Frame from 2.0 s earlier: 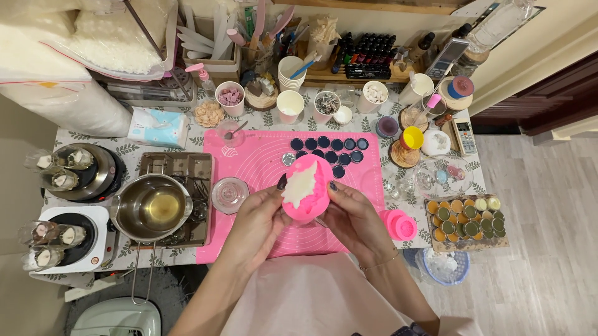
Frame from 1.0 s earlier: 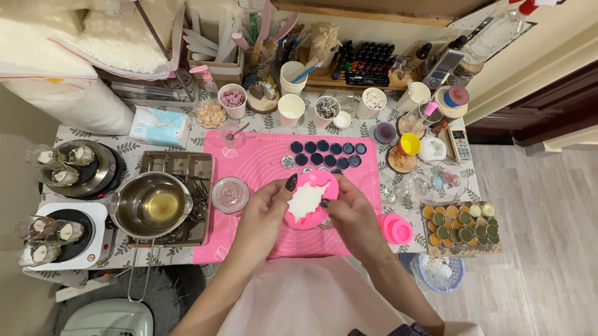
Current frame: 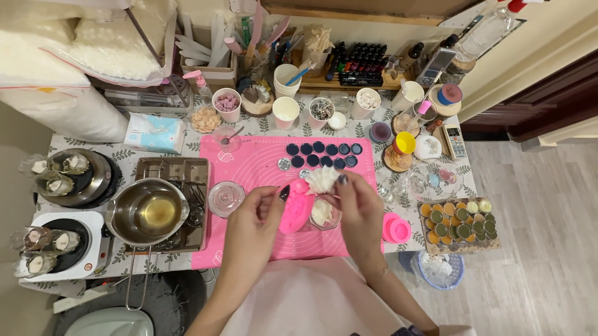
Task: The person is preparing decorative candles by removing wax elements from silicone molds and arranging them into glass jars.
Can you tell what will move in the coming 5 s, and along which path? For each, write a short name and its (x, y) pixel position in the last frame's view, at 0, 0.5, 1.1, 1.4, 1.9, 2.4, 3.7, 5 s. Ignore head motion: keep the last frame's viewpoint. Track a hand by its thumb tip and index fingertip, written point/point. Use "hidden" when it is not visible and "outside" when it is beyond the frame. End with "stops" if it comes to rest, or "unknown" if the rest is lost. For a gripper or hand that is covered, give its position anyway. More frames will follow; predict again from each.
large oval pink silicone mold: (296, 208) (264, 206) (270, 211) (267, 214) (267, 213) (269, 211) (399, 231) (417, 245)
white spiky wax conch shell: (322, 180) (327, 168) (325, 173) (320, 183) (332, 172) (320, 214) stops
small oval pink silicone mold: hidden (246, 244) (246, 244) (246, 244) (246, 244) (246, 244) (246, 244) (283, 218)
white smooth spiral wax shell: hidden (245, 242) (245, 242) (245, 242) (245, 242) (245, 242) (245, 242) (282, 215)
left hand: (281, 202)/(279, 196) (240, 204)/(243, 196) (247, 206)/(249, 201) (244, 211)/(248, 206) (245, 211)/(250, 207) (248, 206)/(248, 201) (244, 264)/(212, 253) (280, 216)/(285, 201)
right hand: (341, 183)/(333, 173) (362, 166)/(348, 162) (355, 183)/(350, 163) (351, 186)/(344, 165) (356, 179)/(348, 161) (332, 216)/(331, 208) (404, 234)/(409, 222) (403, 246)/(426, 242)

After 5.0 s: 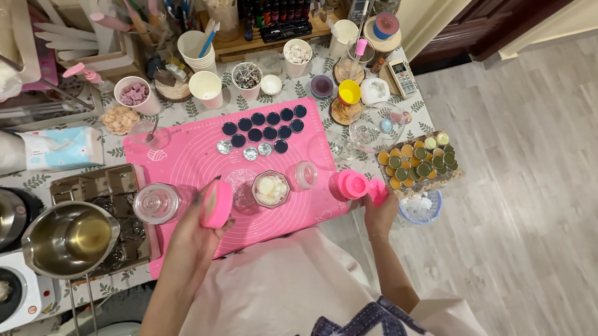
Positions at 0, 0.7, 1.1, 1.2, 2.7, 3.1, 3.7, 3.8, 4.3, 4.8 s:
small oval pink silicone mold: (216, 204) (247, 188) (239, 185) (237, 186) (238, 190) (246, 194) (239, 202) (238, 203) (206, 217) (191, 214)
white smooth spiral wax shell: (210, 203) (247, 188) (240, 184) (239, 185) (234, 189) (244, 193) (229, 193) (229, 194) (253, 148) (259, 136)
left hand: (209, 204)/(218, 185) (226, 189)/(228, 165) (223, 196)/(217, 169) (216, 194)/(213, 170) (208, 189)/(224, 186) (221, 190)/(237, 191) (219, 194)/(229, 188) (215, 196)/(225, 189) (179, 217)/(185, 209) (149, 223)/(164, 203)
right hand: (366, 196)/(387, 187) (264, 192)/(255, 180) (256, 178)/(245, 179) (256, 179)/(244, 178) (252, 188)/(241, 166) (255, 192)/(249, 176) (244, 208)/(225, 186) (241, 210)/(223, 186) (262, 170)/(248, 135) (270, 153)/(254, 134)

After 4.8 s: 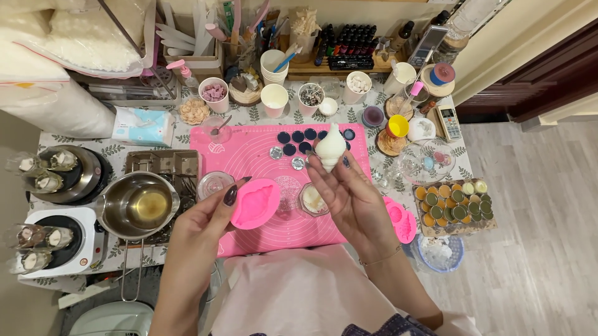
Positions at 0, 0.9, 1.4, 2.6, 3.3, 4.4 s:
large oval pink silicone mold: (406, 227) (406, 227) (406, 227) (406, 227) (445, 214) (443, 162)
small oval pink silicone mold: (255, 203) (258, 204) (336, 224) (422, 167) stops
white smooth spiral wax shell: (331, 147) (313, 201) hidden hidden hidden hidden
left hand: (229, 202)/(238, 188) (237, 201)/(243, 192) (315, 216)/(321, 204) (322, 210)/(320, 184) (358, 199)/(360, 176) (370, 197)/(368, 172)
right hand: (343, 163)/(329, 145) (316, 207)/(320, 197) (342, 223)/(334, 204) (448, 172)/(446, 164) (438, 221)/(452, 218) (374, 222)/(397, 208)

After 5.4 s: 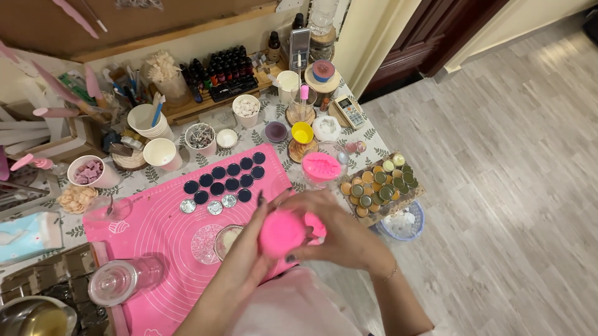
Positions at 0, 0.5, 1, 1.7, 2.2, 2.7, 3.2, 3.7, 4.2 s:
large oval pink silicone mold: (320, 166) (323, 169) (327, 169) (335, 152) (251, 242) (234, 243) (224, 242) (280, 237) (297, 238)
small oval pink silicone mold: (318, 171) (318, 171) (318, 171) (318, 171) (318, 171) (320, 169) (320, 169) (350, 211) (339, 215)
round pink silicone mold: (282, 234) (244, 261) (165, 273) (226, 256) (257, 269) (240, 270) (233, 268) (263, 268) (275, 269)
left hand: (268, 208)/(290, 198) (237, 224)/(259, 223) (138, 244)/(163, 233) (212, 225)/(234, 218) (228, 228)/(262, 224) (214, 231)/(243, 213) (200, 227)/(233, 212) (263, 226)/(277, 227) (288, 233)/(292, 228)
right hand: (298, 230)/(300, 184) (326, 164)/(331, 151) (331, 176)/(342, 155) (333, 149)/(337, 135) (285, 189)/(282, 183) (327, 163)/(319, 147) (328, 178)/(333, 167) (356, 206)/(358, 206) (341, 220)/(349, 219)

